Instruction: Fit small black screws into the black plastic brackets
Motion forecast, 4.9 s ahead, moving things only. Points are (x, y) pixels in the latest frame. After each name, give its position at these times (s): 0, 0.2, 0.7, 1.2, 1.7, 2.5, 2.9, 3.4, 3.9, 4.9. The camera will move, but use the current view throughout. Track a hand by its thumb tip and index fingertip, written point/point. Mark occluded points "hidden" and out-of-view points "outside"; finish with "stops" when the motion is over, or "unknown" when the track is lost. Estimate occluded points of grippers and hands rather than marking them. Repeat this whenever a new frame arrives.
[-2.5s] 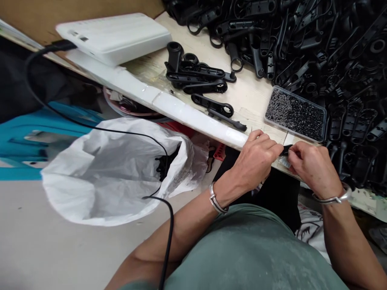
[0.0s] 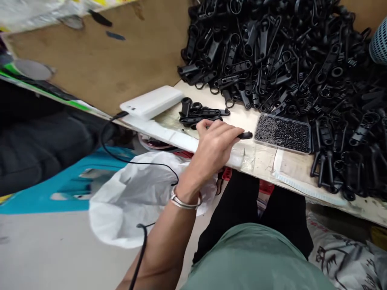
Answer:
black plastic bracket with ring end: (239, 135) (276, 153) (270, 161) (267, 159) (270, 159) stops
small black screw: hidden hidden hidden hidden hidden hidden (300, 136) (299, 141) (294, 142) (291, 150)
left hand: (185, 138)/(190, 137) (212, 153)/(218, 149) (207, 161)/(217, 157) (212, 164)/(214, 161) (207, 131)/(208, 141) (211, 131)/(214, 139) (234, 132)/(234, 140) (232, 131)/(236, 133) (232, 145)/(235, 143) (229, 152)/(226, 141)

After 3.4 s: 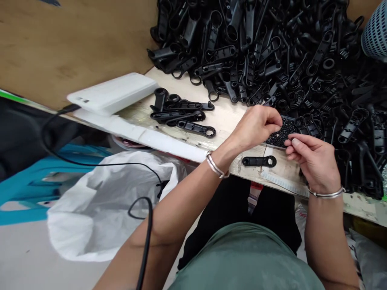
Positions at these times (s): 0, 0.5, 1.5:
small black screw: (288, 140) (283, 142) (280, 150)
left hand: (220, 128)/(224, 130) (219, 144)/(222, 143) (216, 152)/(213, 140)
right hand: (233, 142)/(232, 137) (219, 143)/(217, 152) (219, 154)/(219, 156)

